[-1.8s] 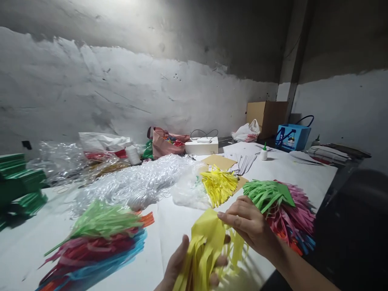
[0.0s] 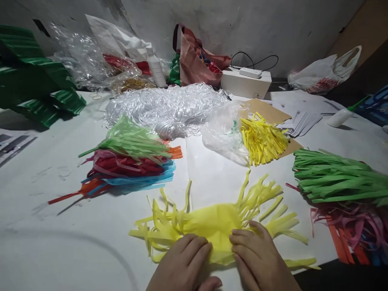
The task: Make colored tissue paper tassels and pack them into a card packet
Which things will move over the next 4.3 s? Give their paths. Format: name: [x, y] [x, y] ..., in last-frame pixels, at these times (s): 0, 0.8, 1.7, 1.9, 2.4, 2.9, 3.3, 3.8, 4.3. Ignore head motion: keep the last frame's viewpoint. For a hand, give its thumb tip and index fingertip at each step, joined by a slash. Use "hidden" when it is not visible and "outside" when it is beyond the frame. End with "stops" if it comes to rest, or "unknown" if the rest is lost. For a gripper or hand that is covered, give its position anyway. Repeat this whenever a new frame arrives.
yellow fringed tissue paper sheet: [216, 228] [222, 233] [221, 234] [224, 231] [220, 225] [217, 225] [221, 224] [227, 228] [227, 223]
left hand: [218, 273]/[214, 251] [207, 261]/[217, 256] [206, 265]/[217, 255] [208, 244]/[212, 248] [203, 213]/[198, 225] [201, 212]/[199, 224] [206, 227]/[215, 220] [210, 237]/[218, 240] [206, 214]/[202, 226]
right hand: [241, 251]/[231, 254] [239, 276]/[230, 272] [249, 268]/[233, 261] [245, 243]/[237, 244] [240, 218]/[237, 227] [229, 238]/[221, 234] [234, 239]/[223, 237] [247, 240]/[237, 235] [252, 218]/[248, 227]

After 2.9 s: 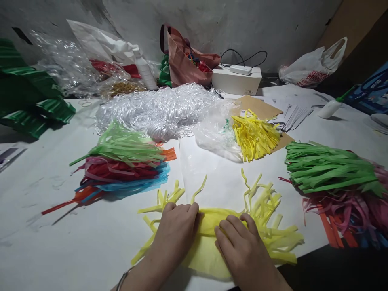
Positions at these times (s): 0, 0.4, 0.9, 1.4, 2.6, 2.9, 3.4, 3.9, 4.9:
yellow fringed tissue paper sheet: [212, 222] [215, 221] [221, 225] [222, 219] [220, 217] [223, 216] [223, 215] [220, 212] [225, 213]
left hand: [197, 211]/[195, 222] [199, 225]/[208, 217] [205, 235]/[213, 237] [201, 213]/[198, 225] [203, 219]/[209, 225] [202, 216]/[206, 223] [206, 208]/[207, 217] [213, 216]/[215, 222] [215, 212]/[213, 220]
right hand: [223, 234]/[216, 230] [228, 234]/[218, 234] [241, 234]/[232, 230] [246, 212]/[243, 222] [238, 225]/[229, 227] [242, 224]/[236, 228] [242, 217]/[234, 219] [225, 218]/[225, 226] [240, 220]/[232, 228]

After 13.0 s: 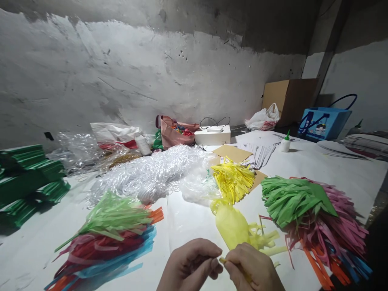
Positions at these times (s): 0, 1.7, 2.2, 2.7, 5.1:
yellow fringed tissue paper sheet: [224, 261] [125, 205] stops
yellow fringed tissue paper sheet: [233, 226] hidden [223, 260] [226, 279] outside
left hand: [217, 259]/[221, 262] [69, 236]/[66, 227] [220, 282]/[229, 275] [221, 273]/[235, 252] unknown

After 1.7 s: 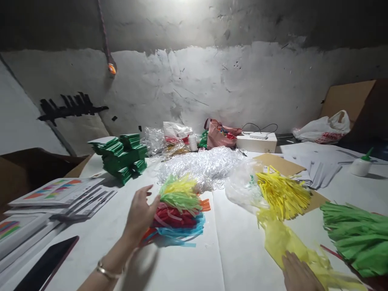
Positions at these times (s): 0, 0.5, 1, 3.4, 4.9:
yellow fringed tissue paper sheet: hidden [279, 269] [287, 289] outside [256, 280]
left hand: [161, 196]/[158, 190] [272, 290]/[283, 288] [277, 280]/[295, 266] unknown

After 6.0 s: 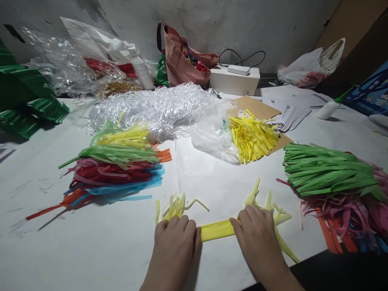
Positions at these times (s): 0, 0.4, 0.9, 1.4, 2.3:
yellow fringed tissue paper sheet: [216, 230] [211, 232] [212, 239] [218, 235] [208, 236]
left hand: [194, 226]/[194, 240] [196, 226]/[196, 236] [200, 242]/[206, 249] [195, 230]/[197, 239] [200, 239]/[206, 247]
right hand: [237, 215]/[239, 226] [226, 238]/[217, 243] [227, 241]/[222, 252] [242, 226]/[242, 234] [214, 235]/[212, 247]

